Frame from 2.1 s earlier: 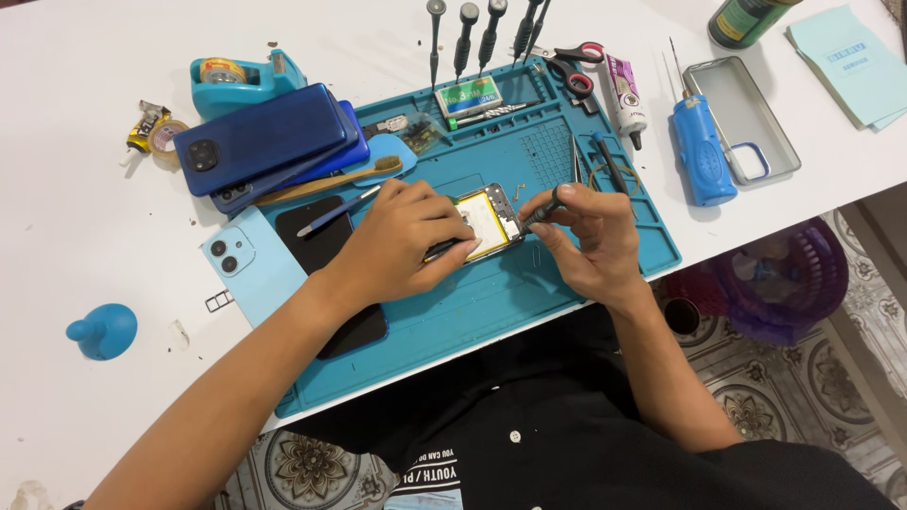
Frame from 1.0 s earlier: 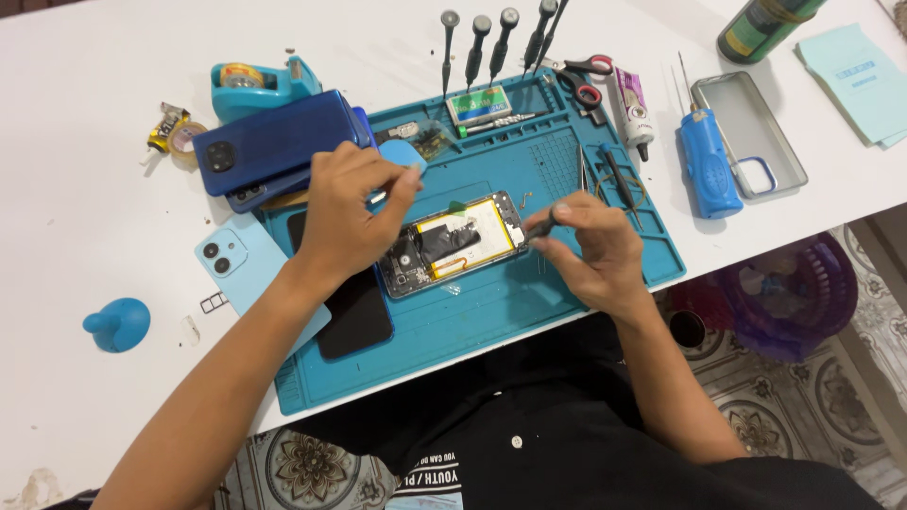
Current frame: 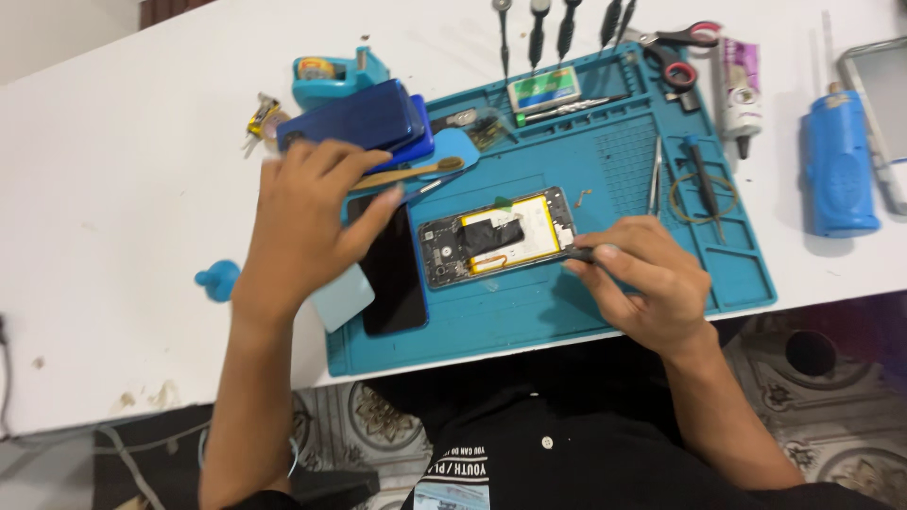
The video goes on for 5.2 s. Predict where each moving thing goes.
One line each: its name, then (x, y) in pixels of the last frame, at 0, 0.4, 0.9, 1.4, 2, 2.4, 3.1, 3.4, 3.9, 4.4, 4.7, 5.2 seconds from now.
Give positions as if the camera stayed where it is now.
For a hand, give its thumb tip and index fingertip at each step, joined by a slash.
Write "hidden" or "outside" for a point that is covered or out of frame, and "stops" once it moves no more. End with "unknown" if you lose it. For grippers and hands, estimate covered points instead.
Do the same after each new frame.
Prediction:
light blue phone back cover: (337, 295) (337, 295) (430, 230) (557, 194) (519, 190) (515, 189) (541, 184) (545, 185) (519, 168) (493, 171) (509, 200) (534, 206)
dark precision screwdriver: (582, 254) (591, 256) (625, 235) (646, 221) (679, 172) (677, 165) (677, 163) (657, 171) (661, 179) (656, 185) (652, 189) (651, 192)
left hand: (393, 201)/(376, 163) (362, 336)/(320, 262) (419, 265)/(413, 279) (535, 262)/(520, 176) (496, 254)/(465, 196) (503, 254)/(474, 198) (519, 243)/(510, 195) (525, 239)/(512, 193) (506, 228)/(471, 176) (483, 217)/(457, 173) (497, 245)/(475, 200) (518, 253)/(498, 208)
right hand: (566, 263)/(597, 240) (573, 263)/(604, 234) (605, 240)/(651, 215) (624, 224)/(678, 188) (674, 173)/(727, 149) (670, 164)/(729, 146) (669, 161)/(725, 141) (646, 173)/(694, 131) (655, 181)/(690, 148) (650, 185)/(683, 154) (645, 188)/(677, 157) (644, 191)/(674, 161)

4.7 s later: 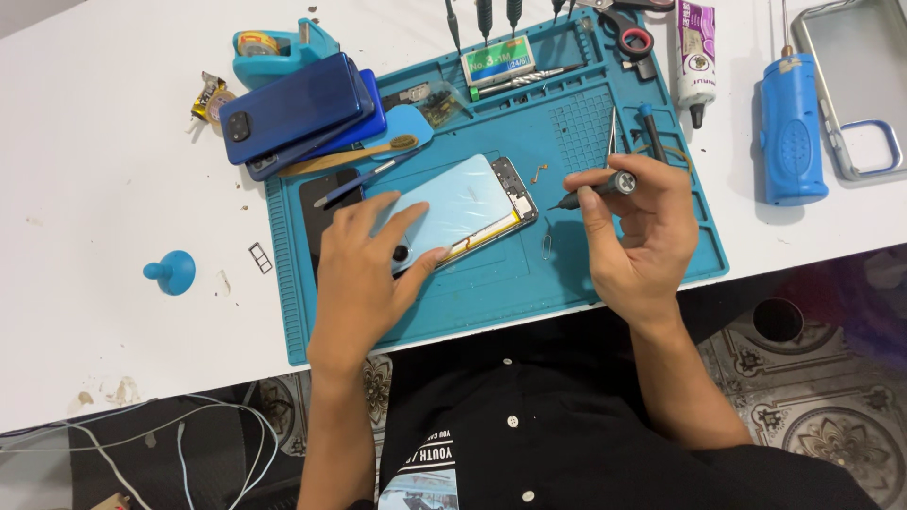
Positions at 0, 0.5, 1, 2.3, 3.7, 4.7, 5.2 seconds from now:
light blue phone back cover: (442, 213) (467, 218) (472, 216) (473, 218) (458, 233) stops
dark precision screwdriver: (592, 191) (592, 196) (589, 201) (575, 207) (516, 222) stops
left hand: (444, 251)/(419, 205) (465, 259)/(442, 213) (472, 257)/(450, 213) (483, 269)/(435, 198) (436, 290)/(392, 217) (399, 267)/(351, 192) (286, 37)/(271, 11)
right hand: (586, 190)/(615, 160) (586, 194)/(611, 164) (583, 200)/(610, 166) (564, 200)/(575, 188) (511, 255)/(514, 191) (503, 252)/(504, 184) (449, 148)/(423, 92)

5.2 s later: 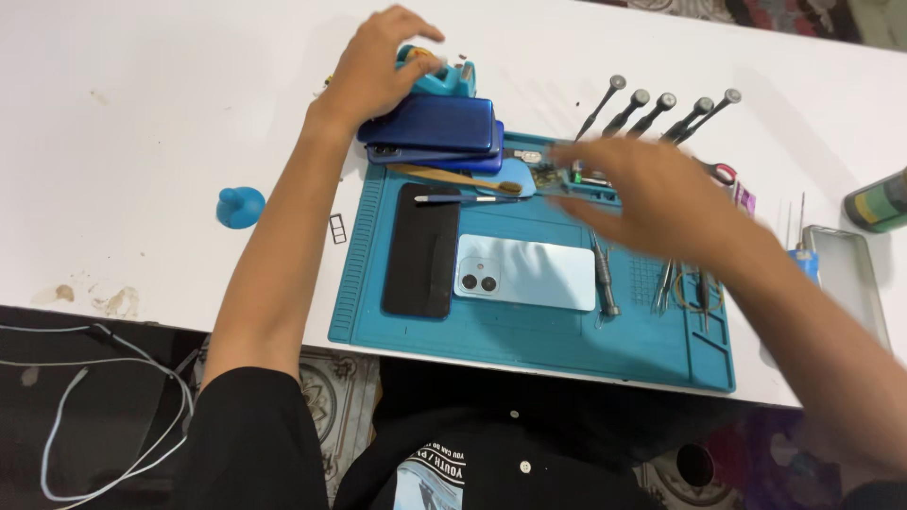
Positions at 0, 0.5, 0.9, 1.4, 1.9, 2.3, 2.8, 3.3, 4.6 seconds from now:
small piece of clear tape: hidden hidden hidden hidden (471, 77) (471, 78) (470, 77) (463, 79) (635, 164)
left hand: (437, 66)/(436, 42) (433, 72)/(436, 63) (435, 83)/(446, 68) (433, 82)/(448, 63) (447, 87)/(454, 67) (440, 92)/(457, 76) (440, 83)/(457, 67) (439, 67)/(450, 53) (537, 310)/(554, 254)
right hand: (558, 206)/(552, 156) (456, 63)/(467, 67) (462, 58)/(472, 71) (473, 63)/(472, 68) (482, 63)/(477, 74) (480, 78)/(477, 87) (466, 79)/(466, 84) (477, 75)/(478, 72) (642, 172)/(649, 146)

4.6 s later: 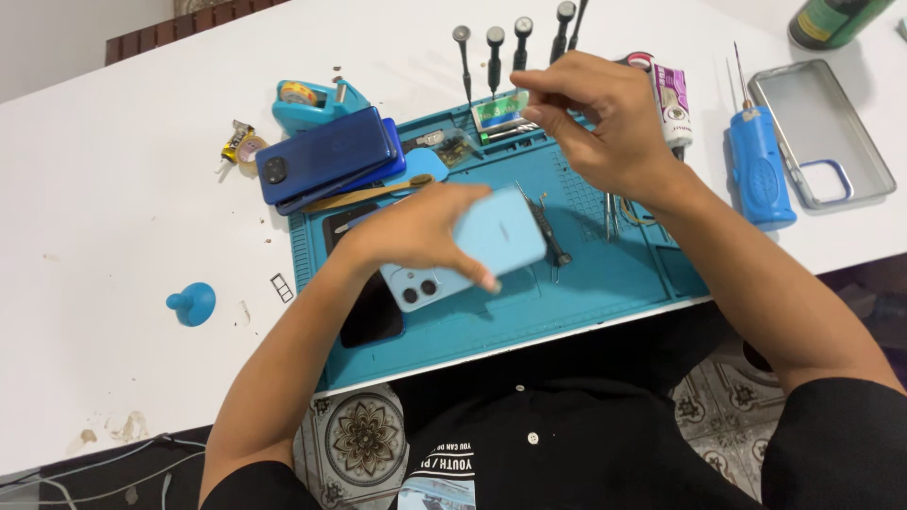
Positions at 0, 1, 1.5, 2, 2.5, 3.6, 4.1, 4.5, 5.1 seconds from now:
light blue phone back cover: (465, 248) (452, 173) (452, 172) (452, 172) (451, 175) (439, 170) (438, 174) (446, 179) (458, 159)
small piece of clear tape: (516, 105) (481, 133) (478, 131) (474, 131) (472, 132) (467, 124) (470, 129) hidden hidden
left hand: (490, 286)/(493, 221) (472, 140)/(461, 120) (470, 140)/(457, 122) (466, 138)/(453, 123) (462, 138)/(451, 125) (449, 128)/(444, 124) (453, 131)/(453, 131) (457, 127)/(459, 132) (401, 121)/(452, 127)
right hand: (529, 108)/(519, 81) (492, 138)/(487, 140) (491, 137)/(485, 133) (483, 142)/(481, 130) (482, 141)/(489, 130) (477, 138)/(462, 146) (485, 132)/(465, 169) (490, 121)/(469, 162) (471, 152)/(467, 144)

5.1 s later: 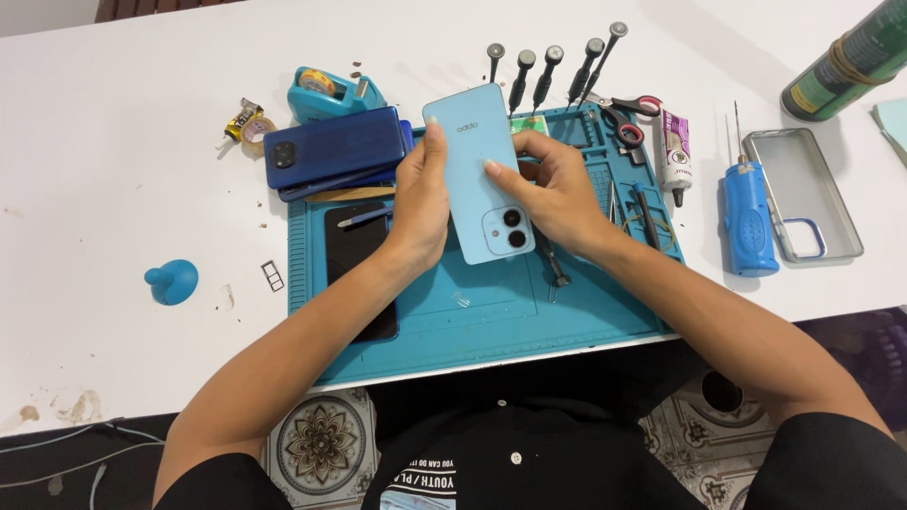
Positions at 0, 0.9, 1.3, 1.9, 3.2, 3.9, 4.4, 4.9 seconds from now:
light blue phone back cover: (479, 173) (411, 94) (264, 3) (291, 31) (295, 7) (397, 60) (336, 32) (335, 32)
small piece of clear tape: hidden hidden hidden (370, 86) (379, 64) (400, 52) (397, 43) (386, 45)
left hand: (428, 127)/(473, 141) (358, 85)/(372, 80) (238, 30)/(268, 34) (264, 50)/(279, 47) (281, 39)/(293, 29) (437, 107)/(404, 59) (395, 64)/(356, 35) (367, 56)/(348, 34)
right hand: (493, 168)/(487, 160) (475, 0)/(423, 55) (350, 68)/(368, 73) (352, 75)/(371, 83) (375, 50)/(383, 57) (403, 43)/(404, 53) (399, 16)/(398, 26) (393, 31)/(388, 33)

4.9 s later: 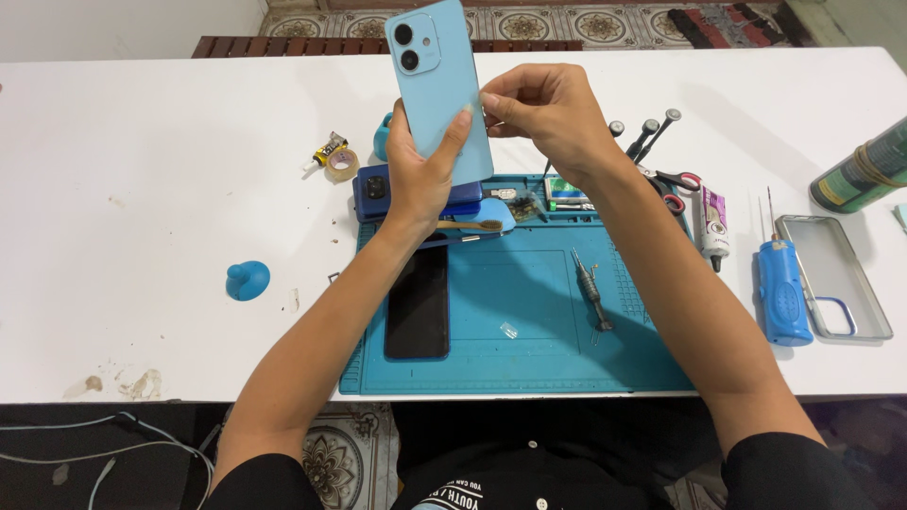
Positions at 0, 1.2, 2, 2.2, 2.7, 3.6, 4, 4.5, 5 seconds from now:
light blue phone back cover: (439, 93) (426, 89) (424, 91) (425, 92) (427, 91) (406, 88) (398, 97) (396, 94) (405, 101)
left hand: (464, 115)/(446, 96) (456, 106)/(435, 97) (454, 106)/(433, 95) (455, 108)/(432, 97) (456, 108)/(434, 94) (432, 98)/(412, 86) (437, 103)/(421, 87) (436, 104)/(434, 96) (447, 112)/(447, 98)
right hand: (488, 98)/(481, 99) (476, 110)/(476, 104) (472, 111)/(474, 104) (473, 111)/(474, 105) (475, 104)/(484, 82) (456, 123)/(474, 95) (459, 116)/(458, 94) (451, 120)/(447, 86) (463, 119)/(442, 82)

